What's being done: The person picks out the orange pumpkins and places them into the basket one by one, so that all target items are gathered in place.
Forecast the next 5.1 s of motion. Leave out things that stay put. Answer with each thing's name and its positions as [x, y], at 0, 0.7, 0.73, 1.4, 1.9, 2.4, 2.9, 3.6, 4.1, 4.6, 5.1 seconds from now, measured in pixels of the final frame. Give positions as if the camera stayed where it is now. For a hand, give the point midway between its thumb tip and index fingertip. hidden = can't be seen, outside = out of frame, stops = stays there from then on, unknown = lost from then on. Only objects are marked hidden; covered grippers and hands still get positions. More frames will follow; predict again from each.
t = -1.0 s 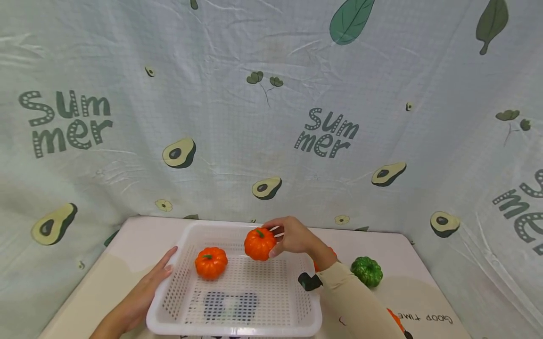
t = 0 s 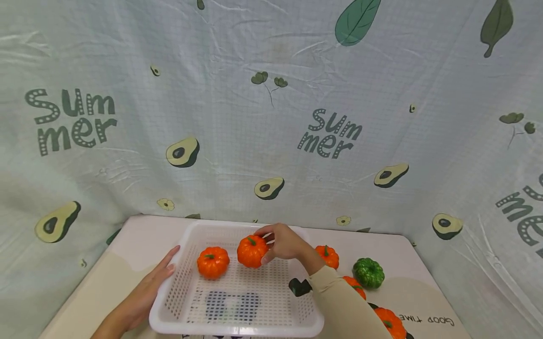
orange toy pumpkin: [252, 251] [250, 254] [250, 254] [249, 257] [248, 261] [246, 262] stops
right hand: [253, 249] [250, 252] [250, 252] [249, 256] [248, 259] [246, 259] [246, 260] [244, 262] [247, 257] [259, 245] [284, 235]

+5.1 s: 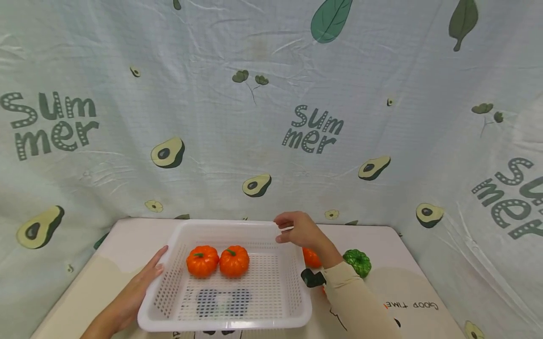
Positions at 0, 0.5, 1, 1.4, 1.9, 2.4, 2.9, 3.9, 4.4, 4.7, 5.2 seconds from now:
small orange toy pumpkin: [311, 257] [311, 257] [311, 257] [311, 257] [314, 252] [314, 252] [314, 250] [315, 237] [313, 232] [311, 231] [303, 231]
right hand: [271, 231] [295, 227] [309, 231] [314, 240] [311, 249] [312, 253] [311, 250] [314, 238] [312, 233] [310, 232] [302, 232]

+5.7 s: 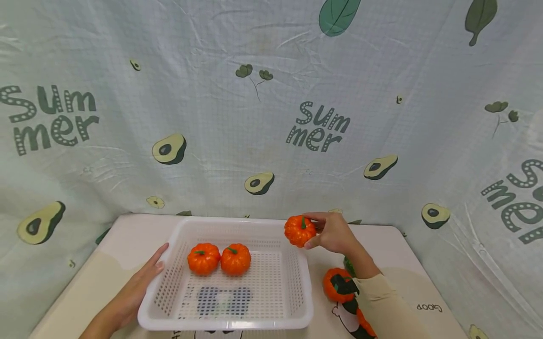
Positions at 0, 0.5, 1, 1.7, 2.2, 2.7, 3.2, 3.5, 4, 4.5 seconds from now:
small orange toy pumpkin: [300, 231] [292, 233] [285, 234] [279, 239] [278, 241] [277, 244] [276, 244] [274, 244] [272, 246] [270, 250]
right hand: [299, 231] [292, 233] [283, 234] [278, 239] [275, 241] [274, 244] [274, 243] [272, 245] [270, 248] [268, 250]

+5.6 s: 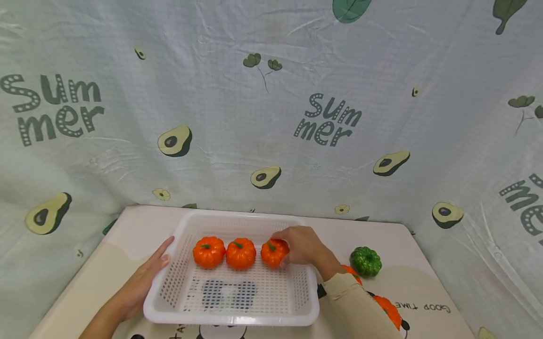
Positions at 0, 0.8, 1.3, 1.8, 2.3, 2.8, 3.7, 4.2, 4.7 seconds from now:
orange toy pumpkin: [388, 311] [388, 311] [388, 311] [388, 311] [388, 311] [382, 314] [379, 301] [351, 306] [327, 304]
right hand: [272, 252] [287, 235] [319, 247] [363, 282] [381, 307] [377, 307] [371, 289] [341, 285] [320, 283]

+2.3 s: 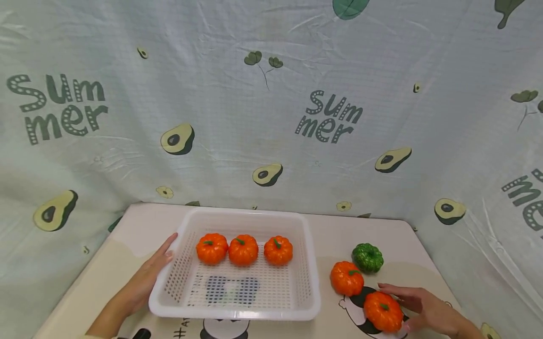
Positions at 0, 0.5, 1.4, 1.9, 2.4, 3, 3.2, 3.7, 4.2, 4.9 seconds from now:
orange toy pumpkin: [384, 312] [381, 307] [375, 292] [347, 295] [324, 293] [301, 295] [294, 292] [274, 285] [265, 279] [249, 278]
right hand: [382, 303] [378, 303] [372, 285] [342, 281] [321, 279] [300, 276] [295, 276] [281, 273] [269, 270] [257, 270]

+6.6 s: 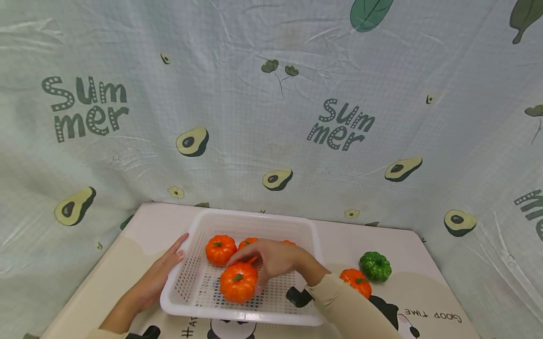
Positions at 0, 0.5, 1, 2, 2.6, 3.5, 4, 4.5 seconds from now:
orange toy pumpkin: [238, 282] [235, 283] [234, 283] [230, 285] stops
right hand: [238, 281] [235, 280] [233, 280] [229, 282] [228, 282] [227, 284] [225, 284] [230, 278]

